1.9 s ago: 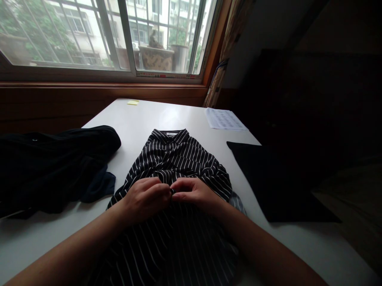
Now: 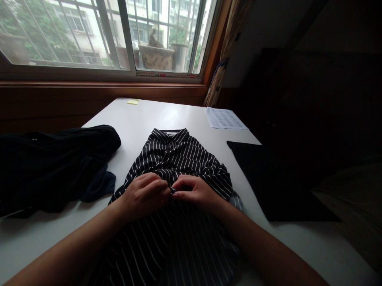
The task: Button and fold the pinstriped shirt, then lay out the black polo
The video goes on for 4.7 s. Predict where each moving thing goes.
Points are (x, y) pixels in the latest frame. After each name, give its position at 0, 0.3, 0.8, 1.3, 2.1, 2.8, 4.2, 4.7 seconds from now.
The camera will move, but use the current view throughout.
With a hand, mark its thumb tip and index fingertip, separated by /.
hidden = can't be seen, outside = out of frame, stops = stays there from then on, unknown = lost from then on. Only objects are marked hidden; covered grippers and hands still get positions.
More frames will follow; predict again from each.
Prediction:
right hand: (172, 196)/(171, 192) (172, 194)/(171, 190) (173, 193)/(170, 188) (173, 194)/(170, 187) (177, 184)/(173, 187) (177, 184)/(177, 186) (174, 192)/(176, 192) (174, 195)/(176, 195)

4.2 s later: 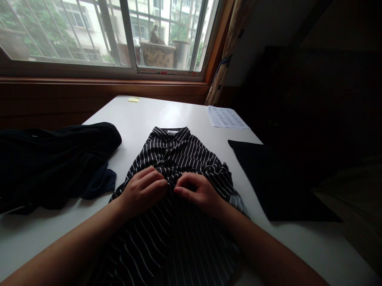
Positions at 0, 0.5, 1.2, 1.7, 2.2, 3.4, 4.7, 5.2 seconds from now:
left hand: (166, 188)/(170, 187) (167, 188)/(169, 188) (167, 189)/(171, 186) (167, 189)/(172, 187) (166, 190)/(171, 188) (165, 188)/(172, 185) (151, 165)/(155, 167) (165, 177)/(169, 178)
right hand: (175, 190)/(177, 191) (175, 194)/(177, 193) (176, 189)/(174, 181) (176, 189)/(174, 181) (176, 189)/(173, 182) (177, 189)/(175, 189) (179, 183)/(181, 191) (182, 178)/(181, 182)

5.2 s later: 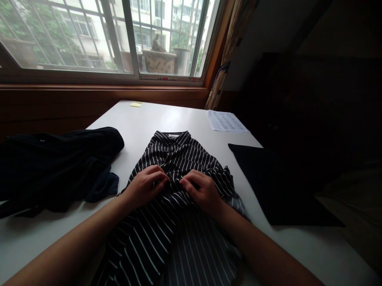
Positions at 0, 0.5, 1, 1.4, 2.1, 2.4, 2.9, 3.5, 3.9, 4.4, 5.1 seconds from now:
black pinstriped shirt: (174, 207) (177, 208) (175, 208) (175, 208) (175, 208) (182, 211) (182, 211) (182, 209) (183, 208) (184, 208) (187, 206)
left hand: (167, 180)/(170, 182) (166, 205)/(177, 207) (143, 159)/(144, 154) (147, 165)/(146, 156) (154, 164)/(154, 161) (178, 205)/(189, 203) (175, 202)/(187, 202) (151, 171)/(150, 168) (157, 167)/(156, 165) (153, 162)/(154, 153) (167, 187)/(170, 167)
right hand: (183, 181)/(182, 186) (179, 196)/(175, 184) (192, 183)/(188, 180) (192, 182)/(185, 179) (183, 183)/(186, 187) (183, 186)/(176, 167) (181, 190)/(175, 189) (189, 183)/(182, 181) (179, 192)/(166, 187) (194, 177)/(190, 178) (212, 163)/(210, 162)

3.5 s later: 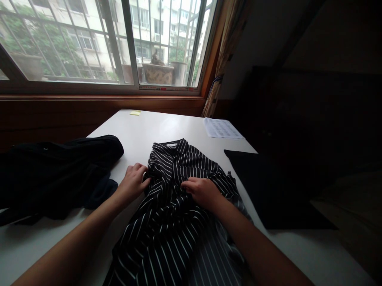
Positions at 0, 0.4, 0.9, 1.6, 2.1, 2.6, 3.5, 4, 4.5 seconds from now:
left hand: (151, 177)/(150, 174) (156, 173)/(155, 171) (153, 168)/(153, 159) (166, 192)/(169, 172) (133, 158)/(131, 145) (148, 165)/(153, 160) (158, 189)/(166, 180) (155, 175)/(156, 171) (161, 181)/(163, 176)
right hand: (187, 188)/(181, 187) (177, 197)/(165, 192) (192, 182)/(188, 183) (208, 168)/(206, 167) (204, 171)/(200, 172) (184, 194)/(176, 188) (207, 173)/(203, 171) (197, 179)/(192, 173) (181, 191)/(175, 180)

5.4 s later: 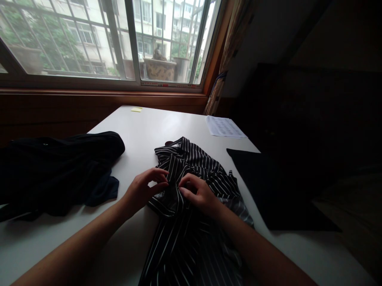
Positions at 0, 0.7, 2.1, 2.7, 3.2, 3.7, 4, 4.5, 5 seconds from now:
left hand: (167, 185)/(168, 175) (159, 172)/(159, 167) (164, 185)/(170, 183) (168, 196)/(174, 195) (168, 195)/(175, 194) (170, 195)/(176, 197) (168, 195)/(178, 194) (170, 195)/(175, 197) (171, 195)/(174, 197)
right hand: (181, 190)/(180, 187) (185, 181)/(185, 183) (192, 172)/(192, 171) (180, 185)/(179, 189) (179, 187)/(177, 190) (178, 187)/(177, 190) (179, 187)/(178, 190) (183, 182)/(183, 186) (179, 187)/(179, 192)

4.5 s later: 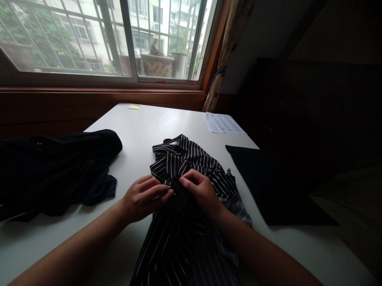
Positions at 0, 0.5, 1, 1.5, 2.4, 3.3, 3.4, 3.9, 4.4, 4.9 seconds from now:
right hand: (181, 180)/(181, 184) (177, 185)/(176, 190) (178, 184)/(177, 189) (179, 183)/(175, 188) (175, 193)/(175, 193) (178, 183)/(177, 183) (177, 183)/(177, 184) (176, 185)/(176, 186) stops

